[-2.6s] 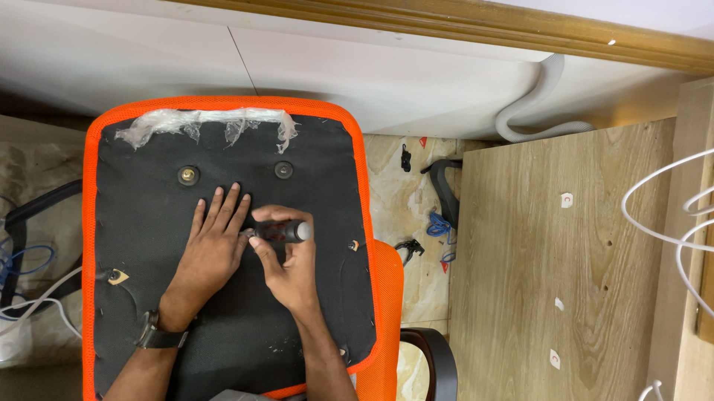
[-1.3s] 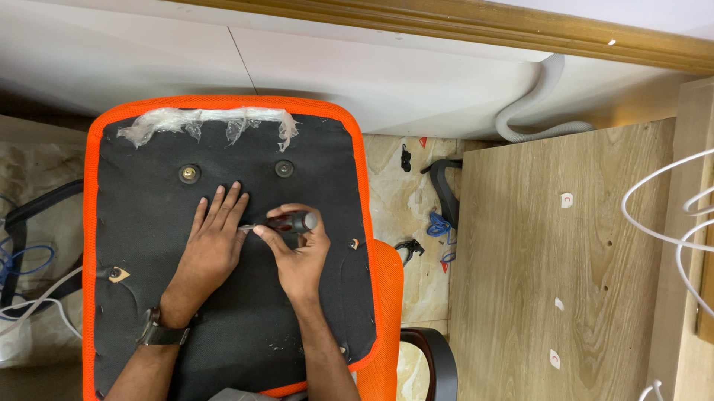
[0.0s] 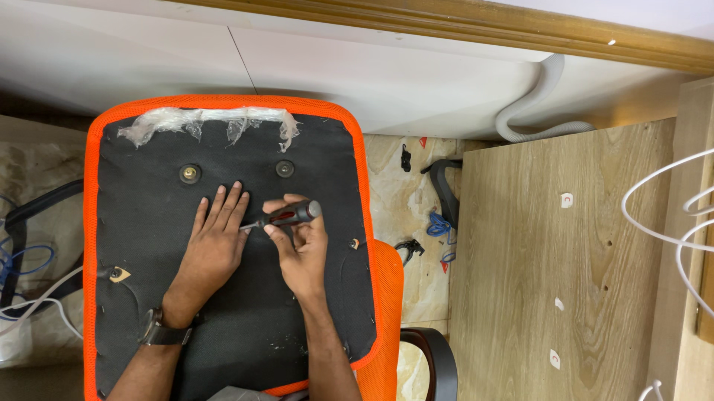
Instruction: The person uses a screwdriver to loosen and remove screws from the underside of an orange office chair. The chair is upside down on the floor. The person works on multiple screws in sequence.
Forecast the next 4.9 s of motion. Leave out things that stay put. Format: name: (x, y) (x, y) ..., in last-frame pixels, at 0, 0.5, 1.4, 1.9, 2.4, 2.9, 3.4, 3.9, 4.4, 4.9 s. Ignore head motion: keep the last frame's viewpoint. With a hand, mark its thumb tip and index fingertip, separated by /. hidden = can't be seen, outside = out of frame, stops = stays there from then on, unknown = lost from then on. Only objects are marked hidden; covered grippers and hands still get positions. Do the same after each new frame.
black and red screwdriver with grey cap: (290, 215) (299, 224) (293, 217) (284, 227) (290, 219) (287, 227) (285, 242) (292, 237) (281, 236) (287, 230)
left hand: (247, 229)/(244, 195) (248, 229)/(245, 195) (248, 229)/(244, 195) (264, 239)/(251, 221) (265, 234)/(263, 208) (256, 234)/(257, 202) (254, 244)/(254, 209) stops
right hand: (265, 228)/(288, 202) (268, 226)/(294, 201) (267, 227)/(288, 203) (256, 236)/(284, 209) (267, 233)/(295, 203) (262, 235)/(281, 209) (253, 241)/(274, 216) (256, 241)/(280, 216) (253, 244)/(275, 219) (256, 237)/(278, 212)

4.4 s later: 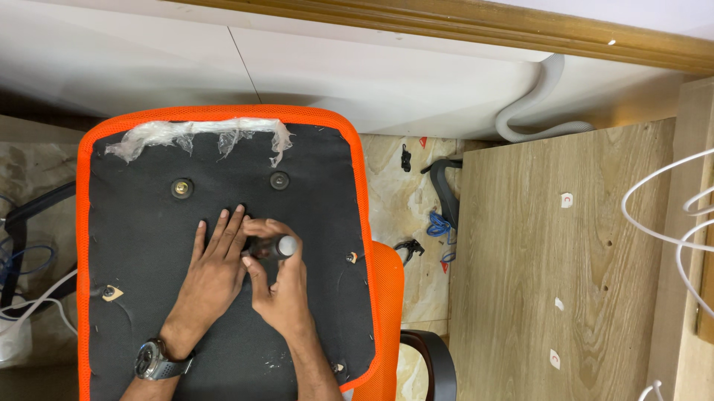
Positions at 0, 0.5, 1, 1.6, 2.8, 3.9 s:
black and red screwdriver with grey cap: (273, 248) (280, 242) (288, 244) (293, 239) (283, 239) (287, 246)
right hand: (244, 257)/(266, 232) (248, 249)/(269, 224) (251, 252)/(275, 225) (257, 246)/(283, 219) (256, 255)/(276, 225) (257, 254)/(278, 227)

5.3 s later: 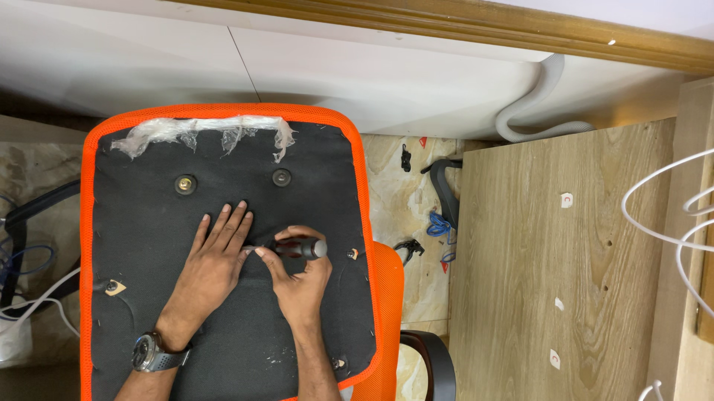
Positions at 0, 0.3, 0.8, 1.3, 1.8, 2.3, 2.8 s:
black and red screwdriver with grey cap: (297, 250) (289, 252) (293, 251) (284, 245) (293, 237) (286, 233) (262, 217)
left hand: (250, 251)/(250, 216) (250, 251)/(250, 216) (245, 253)/(248, 218) (258, 253)/(254, 223) (260, 245)/(252, 234) (255, 244)/(258, 210) (243, 235)/(241, 201)
right hand: (260, 250)/(283, 228) (255, 254)/(279, 230) (260, 259)/(284, 235) (258, 251)/(280, 229) (264, 241)/(288, 219) (254, 244)/(279, 216) (226, 237)/(245, 208)

